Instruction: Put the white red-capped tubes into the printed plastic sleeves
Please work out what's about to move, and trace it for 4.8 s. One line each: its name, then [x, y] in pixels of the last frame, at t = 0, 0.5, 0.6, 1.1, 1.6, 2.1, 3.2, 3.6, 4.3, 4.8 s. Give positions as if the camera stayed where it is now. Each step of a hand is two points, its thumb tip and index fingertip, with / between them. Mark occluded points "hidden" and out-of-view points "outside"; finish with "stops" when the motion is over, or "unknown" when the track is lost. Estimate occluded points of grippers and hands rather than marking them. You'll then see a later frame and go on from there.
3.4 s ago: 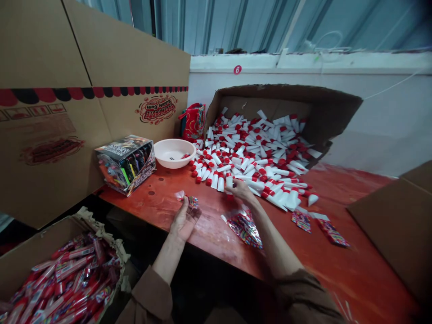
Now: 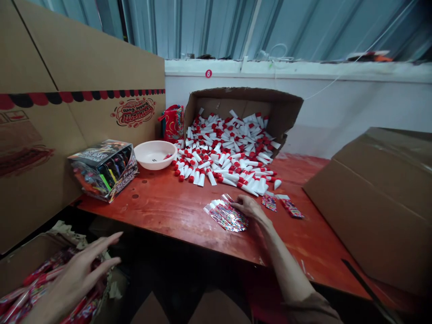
printed plastic sleeve: [233, 204] [217, 206] [211, 206] [194, 203] [182, 195] [185, 197] [183, 194] [179, 193] [191, 192] [199, 203]
white red-capped tube: [211, 177] [211, 177] [211, 177] [211, 177] [211, 177] [211, 177] [203, 203] [199, 204] [195, 203] [201, 207]
right hand: [231, 203]/[237, 206] [220, 204]/[221, 204] [212, 208]/[213, 208] [197, 203]/[201, 208] [186, 195]/[189, 199] [197, 186]/[199, 191] [205, 209]/[205, 207] [203, 210]/[203, 209] [194, 214]/[197, 216] [201, 220]/[200, 216]

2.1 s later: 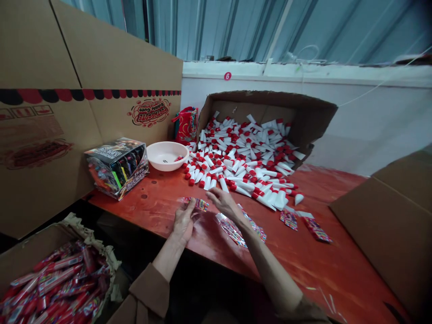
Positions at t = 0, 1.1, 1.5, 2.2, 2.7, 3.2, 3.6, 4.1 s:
printed plastic sleeve: [196, 203] [193, 200] [190, 198] [203, 199] [212, 212] [212, 213] [161, 218] [183, 223]
white red-capped tube: [223, 184] [216, 212] [211, 213] [207, 211] [213, 216] [213, 216] [162, 219] [183, 223]
left hand: [195, 198]/[195, 202] [189, 196]/[190, 199] [196, 198]/[193, 196] [209, 208]/[210, 205] [216, 215]/[218, 214] [217, 220]/[218, 218] [169, 221]/[167, 219] [189, 230]/[188, 226]
right hand: [208, 192]/[211, 197] [217, 219]/[217, 216] [214, 219]/[215, 218] [205, 223]/[207, 225] [212, 231]/[210, 226] [210, 232]/[207, 224] [235, 223]/[235, 223] [240, 224]/[240, 224]

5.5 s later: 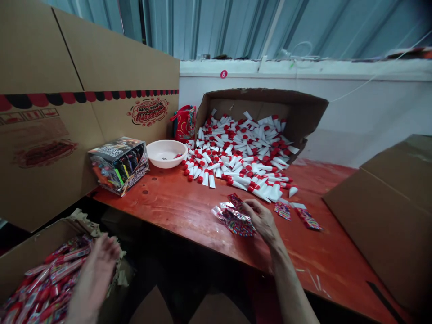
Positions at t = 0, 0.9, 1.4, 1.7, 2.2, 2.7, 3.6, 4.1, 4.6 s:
printed plastic sleeve: [238, 203] [213, 203] [189, 194] [186, 190] [194, 190] [198, 187] [210, 208] [160, 222] hidden
white red-capped tube: [212, 180] [212, 180] [211, 179] [214, 187] [213, 203] [211, 202] [210, 207] [162, 221] hidden
left hand: [121, 237]/[123, 229] [214, 197]/[211, 200] [189, 187]/[188, 191] [187, 187]/[186, 190] [197, 190]/[196, 190] [206, 194]/[208, 197] [207, 202]/[209, 199] [165, 231]/[165, 221] [143, 249]/[141, 238]
right hand: [242, 204]/[239, 206] [218, 201]/[221, 212] [209, 181]/[211, 176] [214, 190]/[215, 189] [217, 208]/[214, 205] [210, 206]/[213, 204] [215, 216]/[213, 227] [239, 209]/[240, 209] [246, 204]/[244, 206]

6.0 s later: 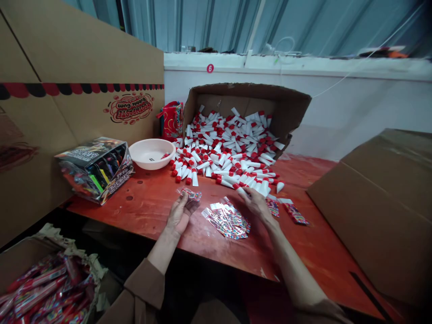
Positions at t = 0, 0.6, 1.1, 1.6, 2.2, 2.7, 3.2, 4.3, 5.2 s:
printed plastic sleeve: [190, 193] [193, 198] [193, 193] [201, 211] [37, 243] hidden hidden hidden hidden
white red-capped tube: [242, 192] [215, 214] [206, 210] [203, 215] [37, 243] hidden hidden hidden hidden
printed plastic sleeve: hidden hidden hidden hidden [228, 215] [221, 218] [216, 207] [194, 200] [201, 204]
white red-capped tube: hidden hidden hidden hidden hidden hidden hidden [220, 210] [210, 216]
left hand: [188, 192]/[188, 194] [197, 200]/[196, 197] [200, 201]/[199, 199] [198, 205]/[202, 201] [42, 250]/[81, 221] [213, 213]/[213, 213] [218, 203]/[217, 209] [191, 193]/[191, 199] [211, 211]/[214, 212]
right hand: [238, 191]/[238, 194] [213, 218]/[210, 212] [211, 218]/[210, 222] [209, 224]/[208, 231] [224, 217]/[226, 219] [227, 217]/[227, 219] [228, 204]/[230, 218] [229, 220]/[223, 212] [214, 227]/[214, 236]

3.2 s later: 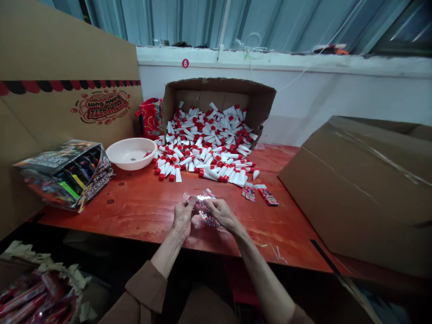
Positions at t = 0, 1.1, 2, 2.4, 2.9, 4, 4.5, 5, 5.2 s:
printed plastic sleeve: [196, 200] [174, 196] [181, 199] [181, 205] hidden hidden hidden hidden hidden
white red-capped tube: hidden [199, 202] [190, 208] [184, 207] hidden hidden hidden hidden hidden
printed plastic sleeve: hidden hidden hidden hidden hidden [205, 201] [200, 199] [192, 198] [191, 198]
left hand: [196, 195]/[197, 201] [170, 189]/[172, 195] [189, 204]/[193, 204] [191, 211]/[194, 211] unknown
right hand: [207, 195]/[210, 208] [207, 210]/[203, 203] [194, 218]/[196, 227] [190, 221]/[190, 226] [208, 204]/[210, 204] [206, 195]/[205, 197] [205, 195]/[206, 199] [200, 198]/[203, 207] [207, 189]/[209, 196]

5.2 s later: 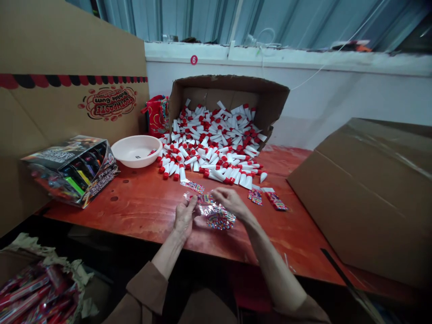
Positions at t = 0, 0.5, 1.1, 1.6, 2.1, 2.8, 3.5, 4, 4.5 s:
printed plastic sleeve: [196, 199] [187, 192] [179, 199] [179, 195] [182, 194] [182, 195] [192, 216] [164, 222] hidden
white red-capped tube: [263, 176] [267, 176] [203, 205] [212, 207] [203, 212] [194, 213] [192, 219] [160, 224] hidden
left hand: [197, 196]/[198, 201] [186, 190]/[188, 192] [176, 195]/[180, 197] [178, 196]/[179, 196] [183, 198]/[182, 195] [184, 204]/[190, 203] [190, 212]/[196, 207] [162, 217]/[169, 214] [81, 245]/[94, 233]
right hand: [212, 191]/[214, 198] [267, 172]/[267, 176] [216, 215]/[212, 211] [223, 216]/[220, 212] [216, 222]/[211, 216] [204, 223]/[201, 220] [201, 229]/[203, 234] [200, 227]/[200, 230] [197, 183]/[199, 186]

